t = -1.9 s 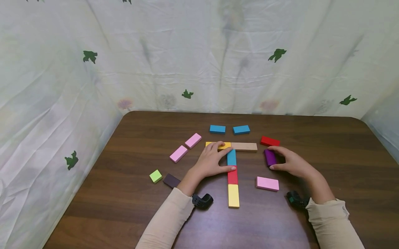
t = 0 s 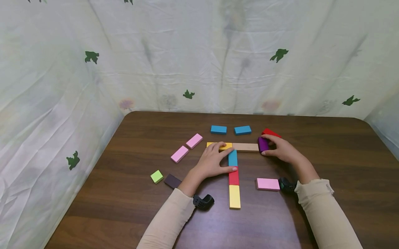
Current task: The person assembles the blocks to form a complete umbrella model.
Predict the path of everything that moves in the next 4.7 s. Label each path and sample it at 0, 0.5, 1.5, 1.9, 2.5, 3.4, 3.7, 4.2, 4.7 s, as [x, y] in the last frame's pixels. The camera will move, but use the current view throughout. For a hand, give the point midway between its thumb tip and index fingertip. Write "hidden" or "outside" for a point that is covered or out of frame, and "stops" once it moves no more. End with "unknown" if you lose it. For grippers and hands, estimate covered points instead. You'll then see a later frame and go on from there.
blue block: [243, 130] [243, 130] [243, 130] [243, 130] [243, 130] [242, 130] [244, 130] [250, 129] [252, 130]
right hand: [255, 144] [254, 144] [257, 138] [252, 131] [241, 127] [239, 130] [240, 130] [247, 129] [250, 129]

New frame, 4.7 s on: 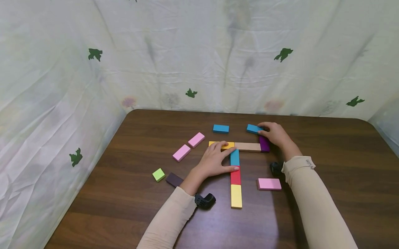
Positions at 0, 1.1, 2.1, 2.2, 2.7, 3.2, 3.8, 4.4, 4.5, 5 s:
red block: [281, 137] [281, 137] [281, 137] [281, 137] [281, 137] [281, 137] [281, 137] [288, 140] stops
right hand: [252, 128] [255, 130] [255, 131] [255, 130] [255, 128] [264, 122] [277, 130] [281, 136] stops

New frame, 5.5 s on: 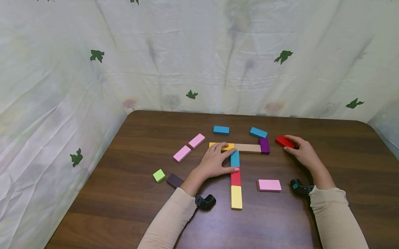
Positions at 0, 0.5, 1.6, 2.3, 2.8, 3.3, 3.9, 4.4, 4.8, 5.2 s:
red block: [285, 142] [284, 139] [265, 126] [252, 123] [246, 124] [246, 123] [243, 126] stops
right hand: [278, 141] [277, 137] [259, 125] [246, 123] [240, 124] [240, 124] [238, 125] stops

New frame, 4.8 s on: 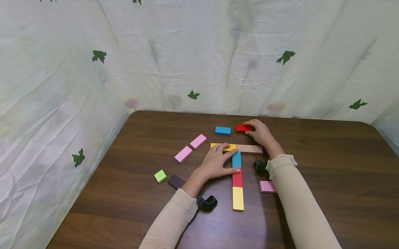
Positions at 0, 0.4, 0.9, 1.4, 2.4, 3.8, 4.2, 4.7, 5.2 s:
right hand: [238, 128] [239, 128] [240, 120] [245, 116] [255, 131] unknown

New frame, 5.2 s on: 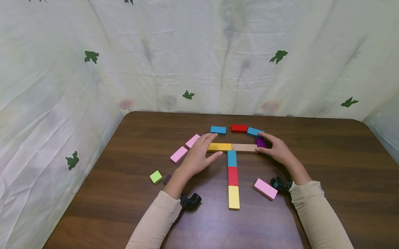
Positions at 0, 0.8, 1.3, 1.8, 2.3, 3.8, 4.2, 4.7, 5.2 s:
pink block: [179, 154] [179, 154] [179, 154] [180, 153] [182, 155] [195, 159] [198, 155] [199, 150] [200, 146]
pink block: [193, 140] [193, 140] [193, 140] [193, 140] [193, 140] [193, 140] [195, 138] [196, 134] [197, 131]
left hand: [214, 144] [187, 143] [178, 146] [176, 150] [178, 153] [191, 159] [194, 154] [194, 149] [195, 145]

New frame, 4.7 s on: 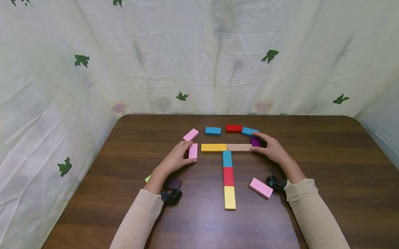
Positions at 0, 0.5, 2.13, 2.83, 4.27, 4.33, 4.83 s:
left hand: [189, 150] [190, 147] [194, 144] [195, 145] [206, 129] stops

